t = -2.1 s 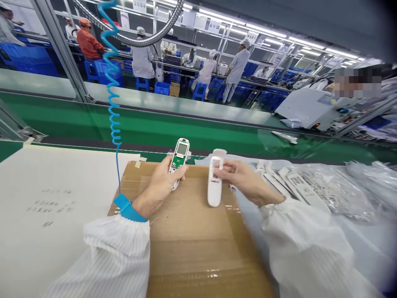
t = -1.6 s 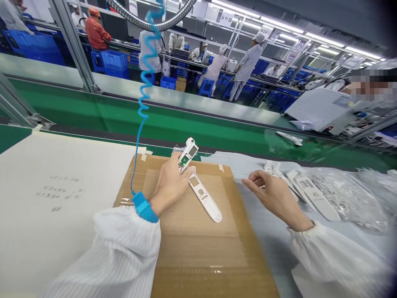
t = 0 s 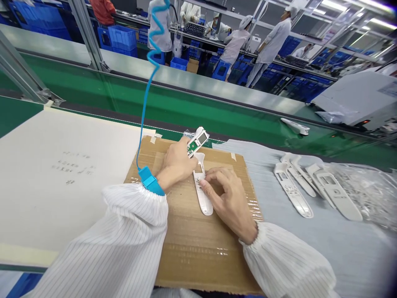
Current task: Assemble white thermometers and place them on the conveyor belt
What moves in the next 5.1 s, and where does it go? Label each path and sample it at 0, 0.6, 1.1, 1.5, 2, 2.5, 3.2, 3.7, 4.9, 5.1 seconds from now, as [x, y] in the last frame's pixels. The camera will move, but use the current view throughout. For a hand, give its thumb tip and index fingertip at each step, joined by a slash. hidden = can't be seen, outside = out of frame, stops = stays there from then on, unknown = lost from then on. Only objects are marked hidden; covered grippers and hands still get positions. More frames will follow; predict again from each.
white thermometer body with green circuit board: [195, 143] [211, 137] [225, 123] [262, 126] [272, 130] [298, 130] [260, 134] [164, 95] [156, 76] [156, 76]
white thermometer front cover: [202, 189] [204, 184] [204, 163] [219, 143] [230, 144] [240, 146] [229, 146] [159, 98] [138, 78] [138, 78]
left hand: [194, 159]/[193, 147] [206, 153]/[199, 146] [197, 129]/[200, 139] [211, 148]/[209, 140] [218, 155]/[214, 149] [220, 158]/[207, 144] [208, 153]/[207, 137] [157, 92]/[150, 90] [229, 158]/[242, 131] [227, 158]/[232, 129]
right hand: [203, 181]/[205, 184] [207, 162]/[197, 164] [212, 149]/[202, 152] [222, 143]/[212, 138] [241, 133]/[221, 138] [253, 131]/[234, 137] [229, 140]/[218, 142] [222, 143]/[214, 145] [208, 154]/[199, 149] [211, 154]/[204, 158]

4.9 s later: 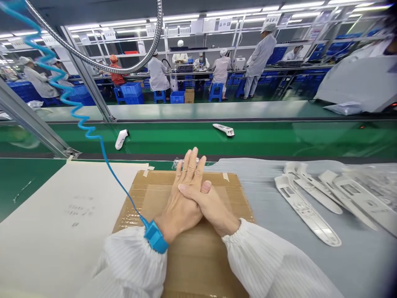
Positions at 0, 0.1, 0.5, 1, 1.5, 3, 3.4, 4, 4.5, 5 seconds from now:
white thermometer body with green circuit board: [224, 130] [224, 130] [224, 130] [203, 131] [183, 171] [171, 158] [165, 158] [169, 158] stops
left hand: [206, 184]/[209, 157] [204, 184]/[201, 156] [160, 154]/[171, 150] [144, 151]/[174, 145] [183, 174]/[184, 164] [176, 169]/[177, 168] [167, 168]/[169, 166] [174, 165]/[174, 165] [167, 168]/[169, 167] [172, 169]/[175, 169]
right hand: [180, 185]/[175, 180] [181, 184]/[179, 188] [205, 153]/[207, 156] [204, 136]/[208, 130] [195, 167]/[191, 164] [178, 149]/[183, 156] [175, 154]/[178, 154] [177, 152]/[181, 157] [170, 150]/[177, 162] [174, 152]/[180, 159]

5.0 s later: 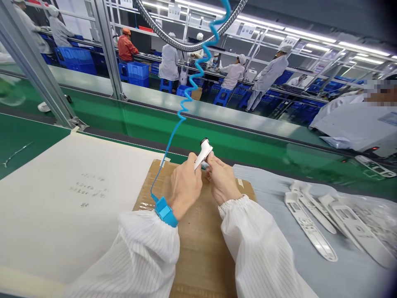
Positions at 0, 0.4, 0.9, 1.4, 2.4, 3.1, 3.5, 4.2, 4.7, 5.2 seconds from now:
white thermometer body with green circuit board: [202, 154] [184, 150] [202, 157] [205, 161] [192, 148] [202, 152] [190, 150] [202, 155] [184, 151] [205, 159]
left hand: [199, 165]/[200, 166] [185, 158]/[184, 157] [202, 166]/[201, 166] [207, 160]/[206, 162] [188, 160]/[189, 158] [197, 166]/[198, 166] [191, 160]/[189, 157] [191, 166]/[193, 163] [185, 158]/[183, 158] [216, 175]/[208, 162]
right hand: [206, 148]/[204, 156] [207, 146]/[208, 154] [213, 149]/[210, 151] [215, 156]/[213, 159] [205, 157]/[206, 163] [207, 149]/[205, 154] [204, 148]/[202, 152] [206, 156]/[204, 163] [212, 162]/[214, 164] [290, 198]/[288, 195]

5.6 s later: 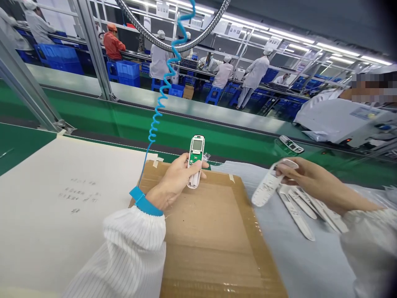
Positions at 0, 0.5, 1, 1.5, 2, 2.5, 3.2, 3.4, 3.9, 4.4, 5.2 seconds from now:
white thermometer body with green circuit board: [195, 161] [208, 159] [235, 169] [220, 166] [222, 170] [169, 144] [151, 127] stops
white thermometer front cover: [271, 183] [213, 164] [244, 172] [227, 169] [225, 173] [169, 144] [150, 128] stops
left hand: [204, 160]/[202, 162] [199, 166]/[200, 157] [216, 176]/[217, 168] [209, 171]/[202, 157] [208, 179]/[209, 163] [166, 151]/[164, 143] [179, 154]/[176, 150] [187, 168]/[188, 161] [187, 164]/[179, 149] [200, 163]/[191, 145] [218, 179]/[210, 148]
right hand: [276, 166]/[275, 170] [211, 163]/[206, 157] [237, 153]/[218, 159] [219, 157]/[209, 159] [223, 159]/[220, 161] [223, 159]/[214, 160] [222, 158]/[215, 160] [212, 169]/[215, 160] [210, 170]/[214, 161] [212, 166]/[206, 160] [191, 183]/[185, 177]

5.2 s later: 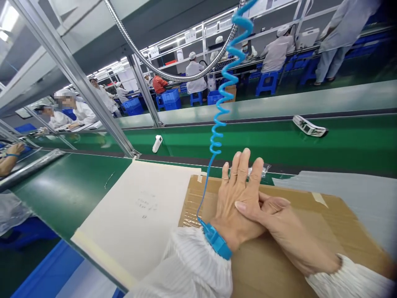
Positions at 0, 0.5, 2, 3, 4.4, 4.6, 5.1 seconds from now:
white thermometer body with green circuit board: [310, 127] [310, 127] [310, 127] [310, 127] [221, 136] [234, 156] [261, 178]
left hand: [283, 200]/[262, 159] [286, 207]/[264, 158] [273, 196]/[259, 161] [259, 187]/[249, 157] [218, 124]/[216, 133] [222, 131]/[226, 141] [255, 186]/[258, 188]
right hand: [238, 203]/[232, 196] [241, 203]/[231, 184] [242, 201]/[247, 199] [247, 193]/[238, 195] [260, 188]/[264, 183] [258, 188]/[259, 179] [265, 183]/[263, 183]

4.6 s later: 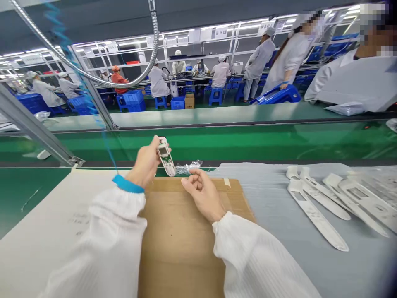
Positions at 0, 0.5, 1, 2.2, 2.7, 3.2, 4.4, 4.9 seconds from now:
white thermometer body with green circuit board: [166, 156] [185, 172] [180, 174] [178, 174] [170, 175] [191, 173] [192, 181] [196, 176]
white thermometer front cover: [317, 215] [317, 215] [317, 215] [307, 210] [181, 174] [189, 178] [191, 183] [195, 178]
left hand: [160, 136]/[167, 144] [184, 179]/[188, 181] [176, 177]/[180, 184] [181, 174]/[187, 175] [185, 175]/[183, 178] [187, 180]/[190, 170] [199, 184]/[196, 170] [186, 179]/[189, 178]
right hand: [184, 180]/[189, 173] [191, 176]/[192, 177] [194, 179]/[195, 185] [289, 196]/[295, 201] [184, 173]/[191, 159] [193, 176]/[195, 164] [198, 168]/[191, 174] [209, 167]/[199, 166]

